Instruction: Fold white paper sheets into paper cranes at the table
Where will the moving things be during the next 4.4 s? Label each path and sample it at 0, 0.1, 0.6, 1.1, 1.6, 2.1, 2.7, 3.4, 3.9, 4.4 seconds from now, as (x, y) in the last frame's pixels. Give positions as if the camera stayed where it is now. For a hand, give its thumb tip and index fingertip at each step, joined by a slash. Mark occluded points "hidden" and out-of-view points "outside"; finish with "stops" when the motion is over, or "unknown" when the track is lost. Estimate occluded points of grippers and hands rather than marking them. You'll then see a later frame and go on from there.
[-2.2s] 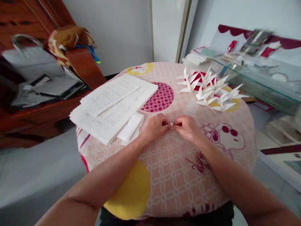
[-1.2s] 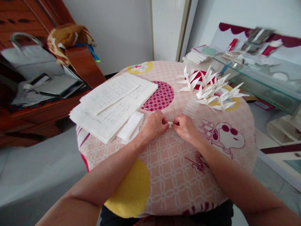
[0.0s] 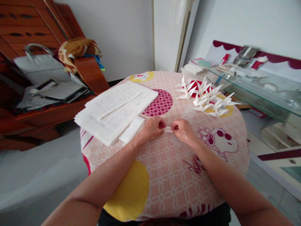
partly folded white paper crane: (168, 129) (168, 130) (169, 129) (171, 126) (171, 118) (173, 118) (174, 118) (174, 118) (173, 120) (170, 128)
left hand: (160, 130)/(164, 129) (159, 130)/(164, 128) (166, 128)/(169, 127) (167, 129)/(169, 127) (168, 119)/(165, 118) (169, 121)/(167, 121) (166, 121)/(168, 121) (169, 120)/(169, 120) (170, 120)/(168, 122) (170, 125)/(168, 127)
right hand: (176, 131)/(171, 132) (177, 132)/(171, 132) (172, 131)/(172, 131) (171, 130)/(170, 127) (170, 121)/(169, 122) (170, 122)/(170, 126) (169, 121)/(170, 126) (171, 121)/(170, 123) (171, 122)/(170, 125) (171, 127)/(170, 130)

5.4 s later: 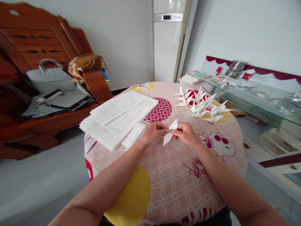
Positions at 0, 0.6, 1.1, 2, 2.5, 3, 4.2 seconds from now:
partly folded white paper crane: (171, 132) (168, 129) (170, 129) (169, 129) (169, 128) (172, 126) (171, 123)

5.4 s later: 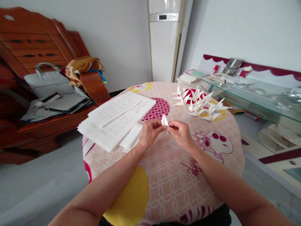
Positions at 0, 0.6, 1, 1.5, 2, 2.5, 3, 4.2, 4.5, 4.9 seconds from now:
partly folded white paper crane: (165, 123) (162, 123) (162, 124) (164, 128) (164, 127) (165, 130) (164, 132) (162, 129) (162, 129) (157, 125)
left hand: (168, 127)/(165, 127) (166, 124)/(161, 126) (165, 124)/(161, 126) (168, 126)/(165, 124) (167, 127)/(165, 129) (169, 126)/(166, 129) (167, 125)/(164, 129) (165, 128)/(162, 125) (165, 128)/(162, 126) (160, 124)/(158, 121)
right hand: (167, 128)/(167, 130) (165, 129)/(164, 128) (164, 129)/(165, 132) (166, 130)/(167, 133) (165, 128)/(166, 132) (167, 130)/(168, 134) (166, 131)/(167, 135) (164, 134)/(166, 139) (165, 135)/(168, 140) (163, 136)/(166, 142)

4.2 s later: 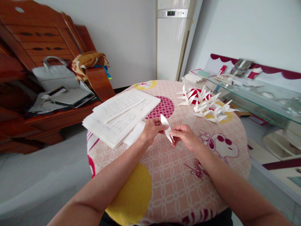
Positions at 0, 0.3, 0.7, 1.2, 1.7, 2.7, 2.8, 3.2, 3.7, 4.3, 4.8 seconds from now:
partly folded white paper crane: (167, 128) (167, 128) (162, 124) (167, 128) (161, 124) (171, 138) (171, 140) (171, 137) (170, 141) stops
left hand: (170, 127)/(167, 124) (170, 127)/(167, 125) (165, 123)/(163, 119) (171, 127)/(167, 124) (164, 121)/(160, 118) (172, 135)/(173, 132) (173, 138)/(172, 135) (169, 138)/(168, 135) (164, 137)/(170, 136) (167, 139)/(169, 140) (168, 141)/(168, 141)
right hand: (169, 133)/(170, 138) (169, 135)/(172, 140) (168, 135)/(170, 141) (166, 134)/(168, 139) (168, 129)/(167, 137) (177, 135)/(180, 138) (175, 134)/(178, 136) (176, 128)/(173, 126) (174, 137)/(170, 140) (173, 140)/(173, 143) (174, 138)/(173, 143)

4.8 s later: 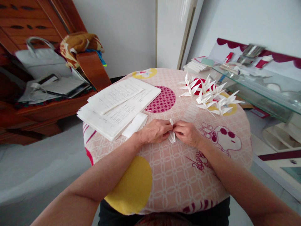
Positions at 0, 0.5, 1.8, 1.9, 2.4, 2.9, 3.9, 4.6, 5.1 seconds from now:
left hand: (168, 133)/(168, 134) (168, 132)/(167, 136) (168, 129)/(168, 132) (168, 129)/(168, 131) (166, 127)/(166, 130) (167, 126)/(164, 129) (167, 127)/(173, 127) (169, 127)/(172, 127) (166, 128)/(172, 125)
right hand: (175, 131)/(173, 136) (175, 133)/(173, 137) (173, 131)/(174, 136) (173, 130)/(174, 135) (172, 131)/(176, 134) (173, 127)/(175, 134) (173, 127)/(175, 132) stops

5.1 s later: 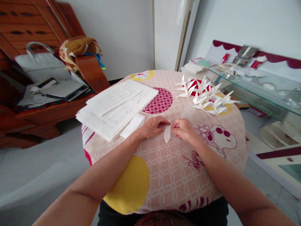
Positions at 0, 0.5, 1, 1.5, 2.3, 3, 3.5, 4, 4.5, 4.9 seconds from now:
left hand: (163, 128)/(169, 125) (166, 128)/(174, 123) (167, 129)/(168, 125) (171, 126)/(170, 123) (167, 123)/(167, 125) (166, 130)/(168, 134) (164, 138)/(168, 134) (166, 134)/(168, 135) (165, 130)/(165, 132) (165, 129)/(162, 132)
right hand: (171, 130)/(172, 130) (170, 130)/(173, 130) (168, 130)/(172, 133) (170, 129)/(174, 131) (170, 129)/(174, 133) (172, 132)/(170, 135) (174, 134)/(169, 137) (173, 136)/(169, 135) (171, 132)/(175, 136) (171, 131)/(173, 134)

